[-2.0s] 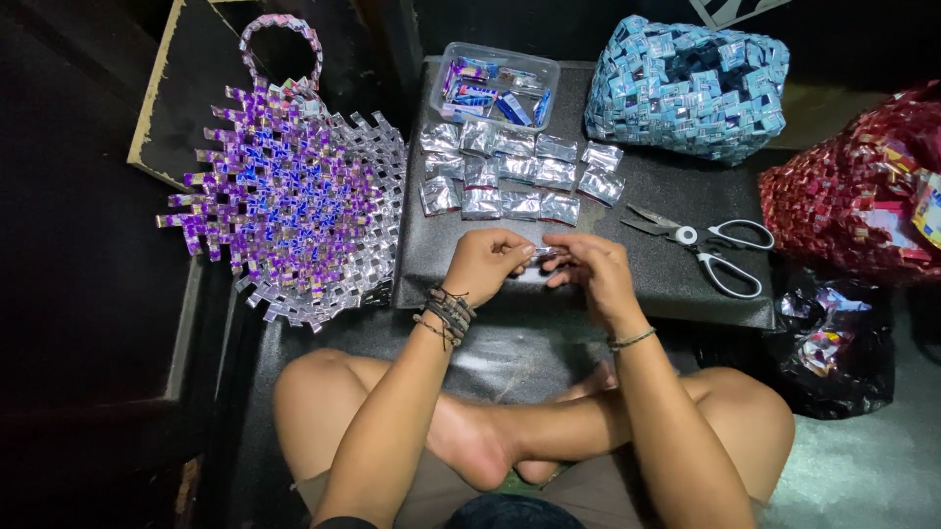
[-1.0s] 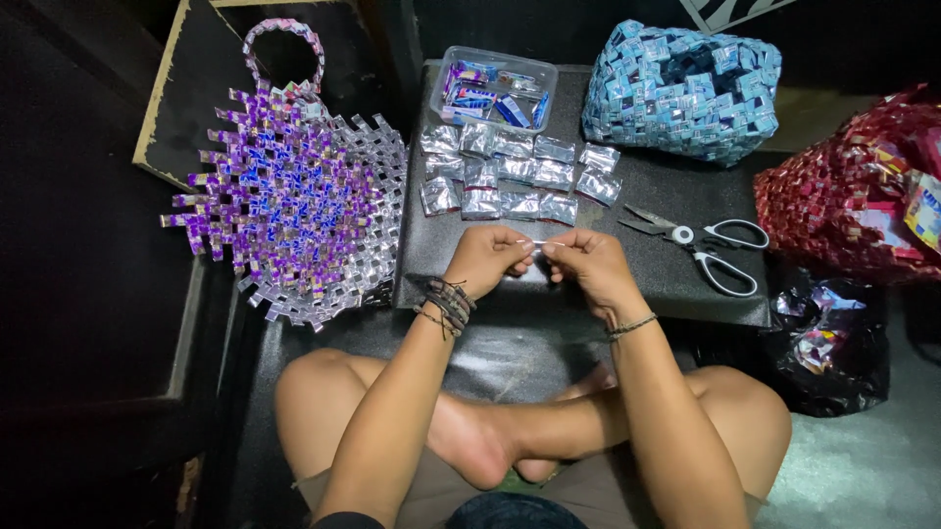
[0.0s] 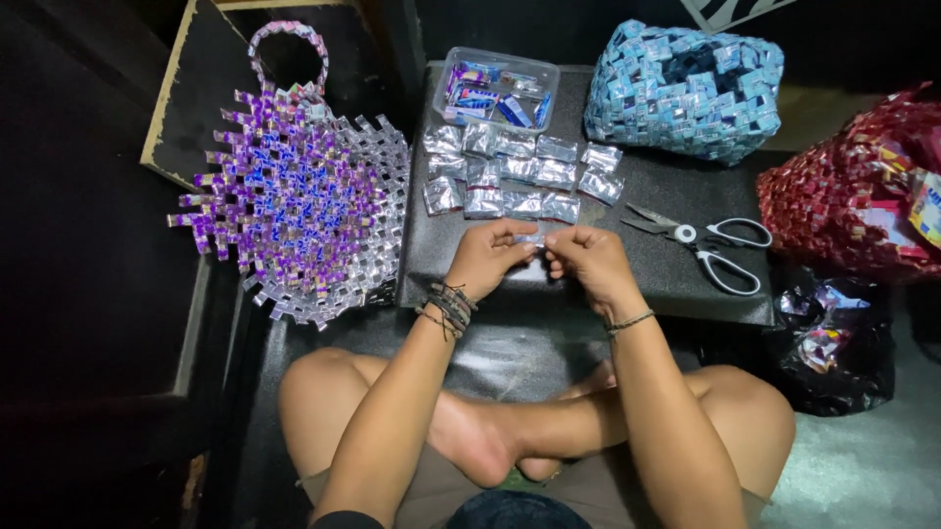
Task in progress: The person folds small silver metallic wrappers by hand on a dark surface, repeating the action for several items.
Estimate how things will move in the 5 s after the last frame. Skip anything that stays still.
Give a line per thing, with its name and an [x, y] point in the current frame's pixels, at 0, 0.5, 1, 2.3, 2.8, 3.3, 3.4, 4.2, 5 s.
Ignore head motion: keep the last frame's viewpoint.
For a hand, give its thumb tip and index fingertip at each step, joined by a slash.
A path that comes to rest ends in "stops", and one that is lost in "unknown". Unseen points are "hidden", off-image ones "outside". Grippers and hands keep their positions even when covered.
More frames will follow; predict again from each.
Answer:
left hand: [532, 245]/[532, 228] [529, 247]/[529, 231] [519, 246]/[528, 234] [524, 248]/[530, 242] [521, 248]/[528, 235] [527, 247]/[528, 236] [528, 244]/[530, 243] [507, 221]/[523, 238] [514, 225]/[526, 237]
right hand: [551, 240]/[549, 242] [550, 248]/[548, 239] [556, 251]/[550, 239] [555, 254]/[551, 246] [559, 243]/[551, 232] [539, 247]/[543, 247] [541, 247]/[545, 246] [555, 233]/[549, 240] [543, 225]/[537, 227]

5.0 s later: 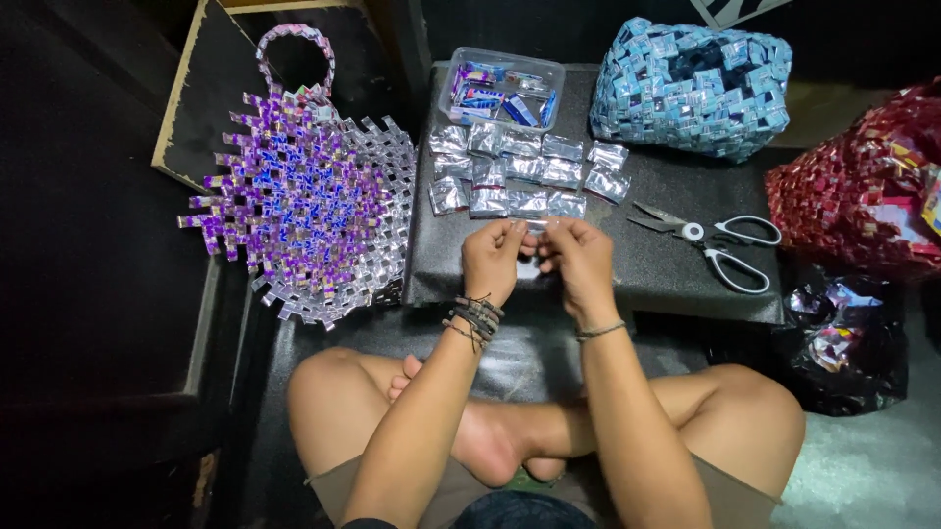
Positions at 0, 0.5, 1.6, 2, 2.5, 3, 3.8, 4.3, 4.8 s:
left hand: [521, 224]/[532, 236] [512, 221]/[521, 225] [520, 224]/[522, 236] [500, 218]/[520, 233] [507, 214]/[527, 238] [524, 237]/[528, 216] stops
right hand: [549, 224]/[544, 226] [535, 211]/[530, 219] [547, 222]/[534, 224] [550, 222]/[536, 229] [542, 252]/[534, 223] stops

